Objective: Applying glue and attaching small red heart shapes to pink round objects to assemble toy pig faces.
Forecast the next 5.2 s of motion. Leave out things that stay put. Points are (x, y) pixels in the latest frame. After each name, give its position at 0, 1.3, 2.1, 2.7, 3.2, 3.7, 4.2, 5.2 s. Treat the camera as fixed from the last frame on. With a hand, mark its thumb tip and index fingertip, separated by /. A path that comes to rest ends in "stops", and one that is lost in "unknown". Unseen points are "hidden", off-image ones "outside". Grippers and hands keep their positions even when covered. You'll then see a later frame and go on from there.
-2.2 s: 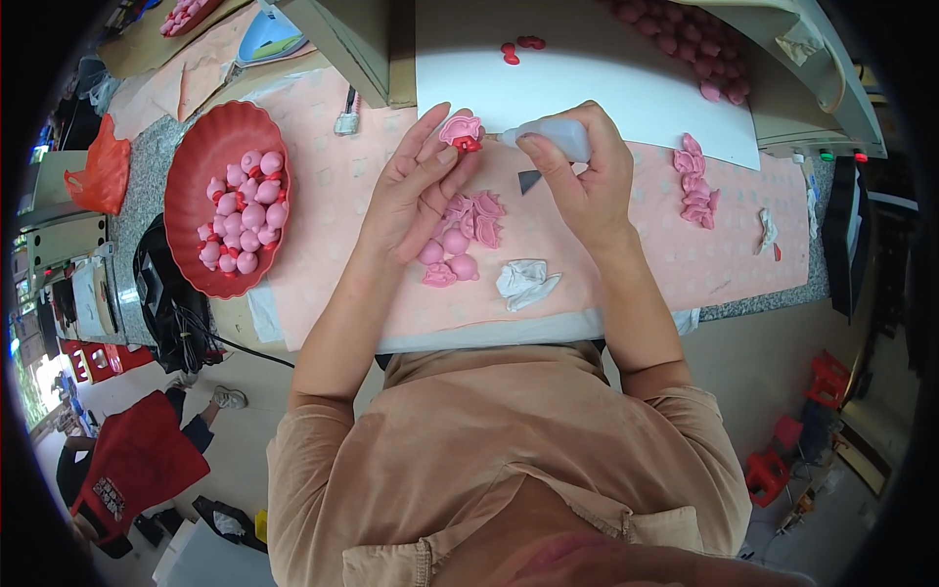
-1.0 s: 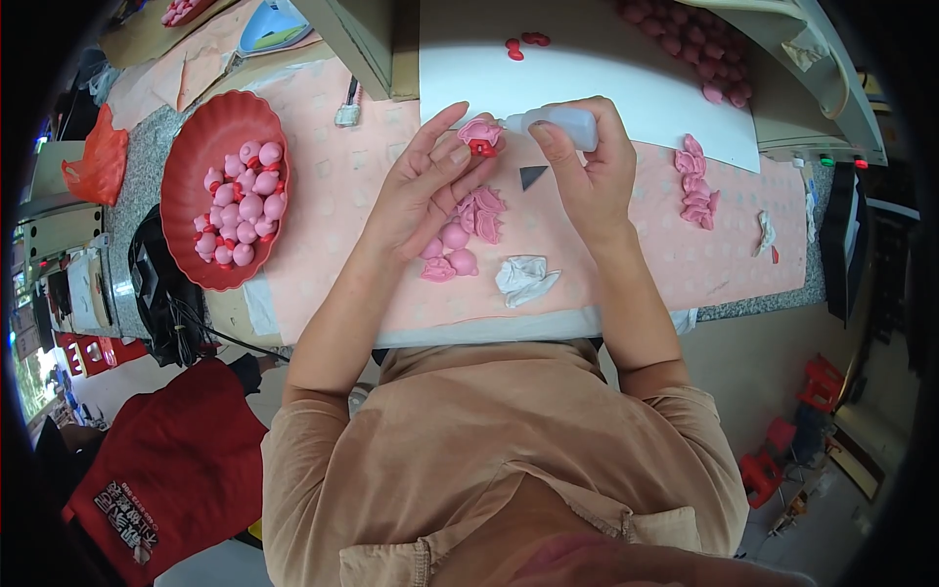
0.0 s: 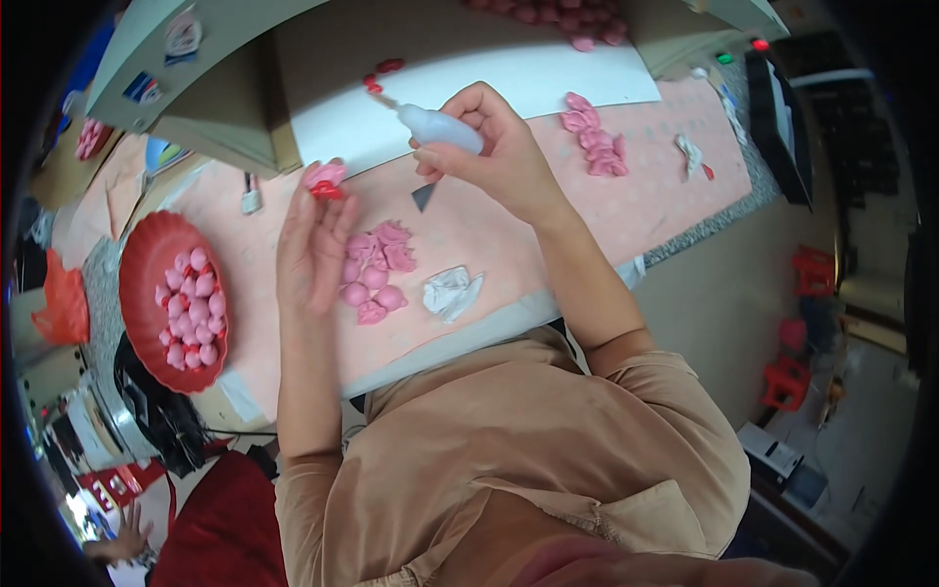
translucent glue bottle with needle tip: (439, 129) (502, 180) (425, 183) (414, 198) (417, 179) (356, 190) (374, 195) (373, 197)
pink toy body with red feet: (326, 179) (332, 171) (366, 186) (358, 188) (351, 191) (307, 198) (328, 204) (325, 206)
pink rounded toy half-shell: (577, 122) (459, 184) (355, 195) (349, 192) (339, 199) (291, 205) (316, 205) (311, 208)
left hand: (304, 196)/(318, 167) (303, 186)/(330, 157) (338, 190)/(367, 163) (344, 193)/(359, 161) (350, 216)/(331, 175) (288, 223)/(287, 195) (317, 221)/(310, 208) (310, 224)/(305, 209)
right hand: (437, 150)/(452, 124) (479, 193)/(474, 166) (385, 201)/(362, 167) (383, 192)/(354, 176) (368, 205)/(356, 165) (328, 198)/(311, 168) (350, 202)/(339, 178) (349, 199)/(339, 176)

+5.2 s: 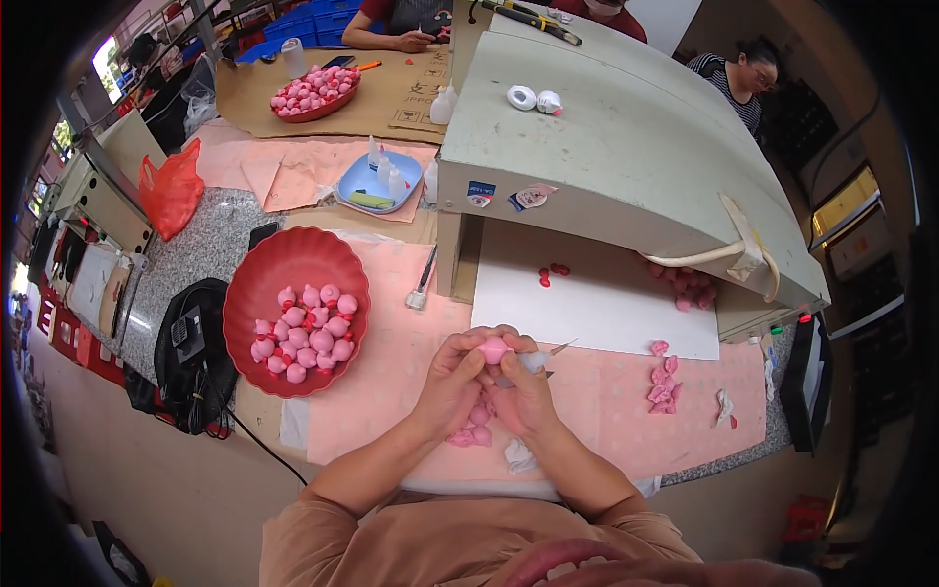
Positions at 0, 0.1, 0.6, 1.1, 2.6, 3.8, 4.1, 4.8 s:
translucent glue bottle with needle tip: (527, 364) (526, 370) (528, 352) (532, 348) (524, 351) (526, 344) (535, 333) (553, 386)
pink toy body with red feet: (491, 351) (491, 357) (495, 334) (491, 326) (498, 332) (498, 325) (496, 323) (487, 325)
pink rounded toy half-shell: (494, 349) (494, 355) (497, 334) (498, 328) (492, 335) stops
crumpled white tissue: (519, 456) (519, 456) (519, 456) (519, 456) (519, 456) (519, 456) (519, 456) (509, 370)
left hand: (473, 355)/(477, 344) (473, 361)/(476, 349) (477, 343)/(478, 330) (488, 344)/(483, 315) (490, 346)/(488, 326) (474, 329)/(485, 312) (477, 322)/(490, 315) (471, 328)/(485, 312)
right hand: (511, 356)/(511, 338) (510, 360)/(511, 342) (487, 354)/(494, 320) (501, 337)/(500, 314) (504, 340)/(494, 318) (510, 327)/(498, 320) (506, 329)/(504, 314) (521, 373)/(524, 356)

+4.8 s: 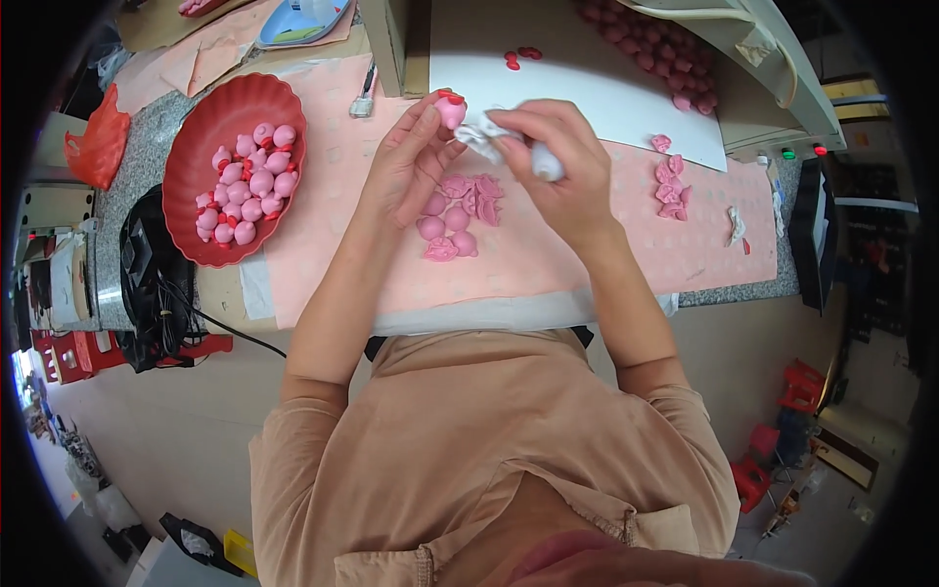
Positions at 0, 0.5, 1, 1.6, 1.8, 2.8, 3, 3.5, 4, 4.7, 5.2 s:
translucent glue bottle with needle tip: (544, 160) (494, 202) (495, 139) (504, 190) (556, 211) (533, 127) (534, 127) (530, 128) (529, 129) (521, 126) (592, 127)
pink toy body with red feet: (450, 109) (451, 107) (449, 104) (444, 104) (442, 104) (476, 128) (476, 127) (473, 128) (473, 128) (470, 124) hidden
pink rounded toy half-shell: (453, 114) (453, 113) (450, 112) (447, 110) (445, 111) (479, 135) (479, 134) (477, 135) (476, 135) (472, 126) hidden
crumpled white tissue: (481, 136) (446, 186) (450, 118) (464, 179) (512, 236) stops
left hand: (429, 112)/(446, 96) (427, 106)/(453, 103) (430, 112)/(445, 98) (421, 108)/(441, 95) (418, 105)/(440, 93) (461, 136)/(468, 123) stops
right hand: (500, 148)/(500, 123) (471, 187)/(459, 165) (472, 125)/(467, 108) (495, 183)/(480, 168) (525, 220)/(508, 205) (496, 128)/(484, 118) (495, 128)/(483, 118) (494, 129)/(482, 118) (494, 130)/(482, 118) (487, 128)/(476, 118) (559, 116)/(557, 117)

